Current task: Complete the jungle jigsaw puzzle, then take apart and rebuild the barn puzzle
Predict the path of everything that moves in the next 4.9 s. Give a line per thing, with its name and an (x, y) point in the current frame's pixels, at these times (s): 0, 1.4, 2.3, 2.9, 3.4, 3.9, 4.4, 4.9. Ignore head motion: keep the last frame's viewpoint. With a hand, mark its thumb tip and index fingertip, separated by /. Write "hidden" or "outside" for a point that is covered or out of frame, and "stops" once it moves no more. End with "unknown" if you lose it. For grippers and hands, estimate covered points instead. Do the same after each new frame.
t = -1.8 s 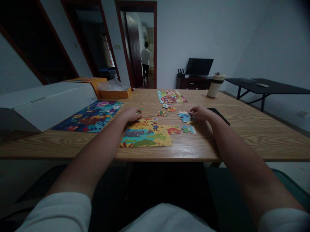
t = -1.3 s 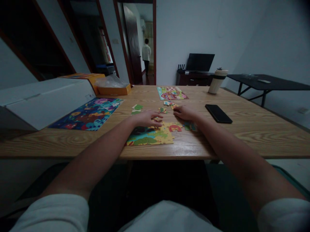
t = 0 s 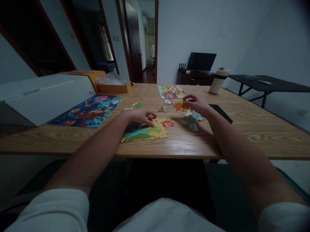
orange lion-body puzzle piece: (179, 106) (179, 130) (181, 132) stops
yellow-green puzzle piece: hidden hidden hidden hidden (188, 104) (175, 119) stops
left hand: (154, 126)/(156, 117) (154, 126)/(156, 117) (154, 126)/(156, 116) (155, 126)/(156, 116) (160, 137)/(165, 123) (162, 128)/(163, 120) (170, 131)/(172, 125) (171, 129)/(172, 125)
right hand: (183, 103)/(183, 101) (181, 131)/(181, 129) (195, 116)/(192, 112) (191, 114)/(192, 108) (189, 107)/(190, 101) (177, 121)/(176, 118) (176, 120)/(173, 116) (174, 120)/(172, 117)

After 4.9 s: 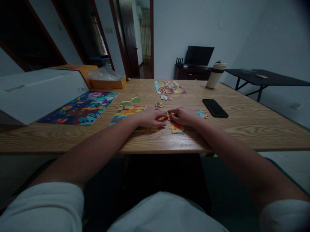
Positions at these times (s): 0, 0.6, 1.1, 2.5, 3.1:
left hand: (167, 125)/(168, 121) (165, 127)/(169, 121) (157, 114)/(158, 109) (158, 121)/(161, 120) (158, 122)/(161, 120)
right hand: (170, 116)/(168, 113) (170, 116)/(169, 115) (181, 133)/(180, 124) (179, 131)/(176, 119) (178, 132)/(176, 118)

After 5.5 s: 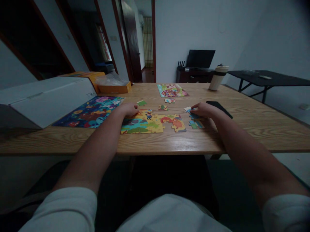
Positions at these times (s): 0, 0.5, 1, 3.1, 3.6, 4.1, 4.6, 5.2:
blue puzzle piece with yellow edge: (194, 116) (194, 114) (194, 101) (181, 111) stops
left hand: (139, 111)/(137, 111) (139, 110)/(137, 112) (128, 102)/(127, 95) (144, 108)/(144, 106) stops
right hand: (191, 112)/(192, 113) (194, 117)/(196, 112) (196, 103)/(197, 106) unknown

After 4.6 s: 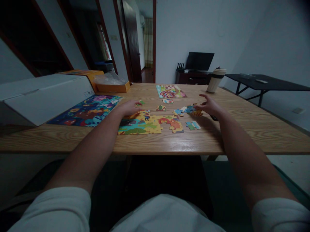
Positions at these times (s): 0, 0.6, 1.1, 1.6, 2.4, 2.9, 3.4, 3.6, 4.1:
orange lion-body puzzle piece: (176, 127) (176, 127) (176, 127) (176, 127) (176, 127) (176, 127) (176, 127) (177, 127) (177, 134)
yellow puzzle piece with red leaves: (197, 111) (197, 103) (167, 128) (166, 128) (166, 129) (165, 137) stops
left hand: (143, 109)/(142, 106) (143, 109)/(142, 106) (143, 110)/(143, 107) (143, 111)/(143, 107) (143, 111)/(143, 108) (144, 111)/(145, 108) (170, 132)/(171, 121) (170, 133)/(170, 122) (168, 138)/(170, 126)
right hand: (193, 107)/(199, 96) (197, 94)/(198, 95) (162, 122)/(162, 123) (165, 133)/(162, 127) (165, 134)/(162, 127) (171, 128)/(168, 123) (182, 109)/(180, 109) (190, 106)/(190, 107) (186, 115)/(188, 114)

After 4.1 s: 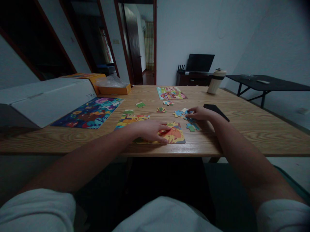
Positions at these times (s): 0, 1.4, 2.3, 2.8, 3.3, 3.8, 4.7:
light blue puzzle piece: (188, 116) (188, 116) (190, 115) (191, 113) (157, 114) (152, 117) (159, 114)
left hand: (168, 140)/(170, 128) (151, 127)/(155, 118) (148, 121)/(151, 117) (149, 114)/(150, 112) (154, 112)/(157, 107) (151, 113)/(153, 111) (156, 113)/(159, 109)
right hand: (186, 116)/(188, 116) (192, 115)/(191, 114) (191, 118)/(193, 114) (191, 115)/(194, 111) (159, 107)/(160, 109) (166, 112)/(166, 111) (162, 114)/(161, 109)

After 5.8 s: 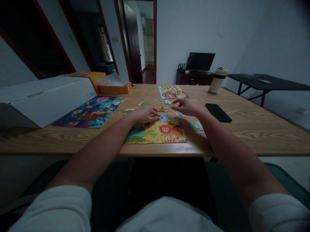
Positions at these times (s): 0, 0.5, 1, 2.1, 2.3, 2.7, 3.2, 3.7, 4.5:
partly assembled jungle puzzle: (143, 131) (143, 131) (143, 131) (143, 131) (143, 131) (143, 131) (143, 131) (143, 131) (150, 133)
orange lion-body puzzle piece: (179, 135) (179, 135) (179, 135) (179, 135) (179, 135) (179, 135) (179, 135) (179, 135) (188, 135)
blue puzzle piece with yellow edge: (180, 113) (180, 113) (181, 112) (156, 116) (156, 117) (155, 117) (155, 118) (157, 117) (159, 119)
yellow puzzle piece with red leaves: (168, 139) (168, 139) (168, 139) (168, 139) (168, 139) (168, 139) (168, 139) (168, 139) (178, 140)
green and blue puzzle piece: (196, 126) (195, 127) (190, 126) hidden hidden hidden hidden (191, 126) (171, 113)
left hand: (157, 118)/(160, 117) (153, 111)/(154, 108) (151, 111)/(153, 108) (154, 115)/(156, 112) (153, 117)/(154, 114) (151, 119)/(154, 116) (152, 121)/(153, 118) (153, 123)/(154, 116) (160, 123)/(161, 111)
right hand: (172, 109)/(174, 105) (199, 134)/(202, 131) (182, 118)/(179, 109) (160, 114)/(158, 111) (158, 117)/(159, 116) (157, 119)/(158, 115) (158, 120)/(159, 117) (193, 132)/(191, 127) (172, 110)/(168, 110)

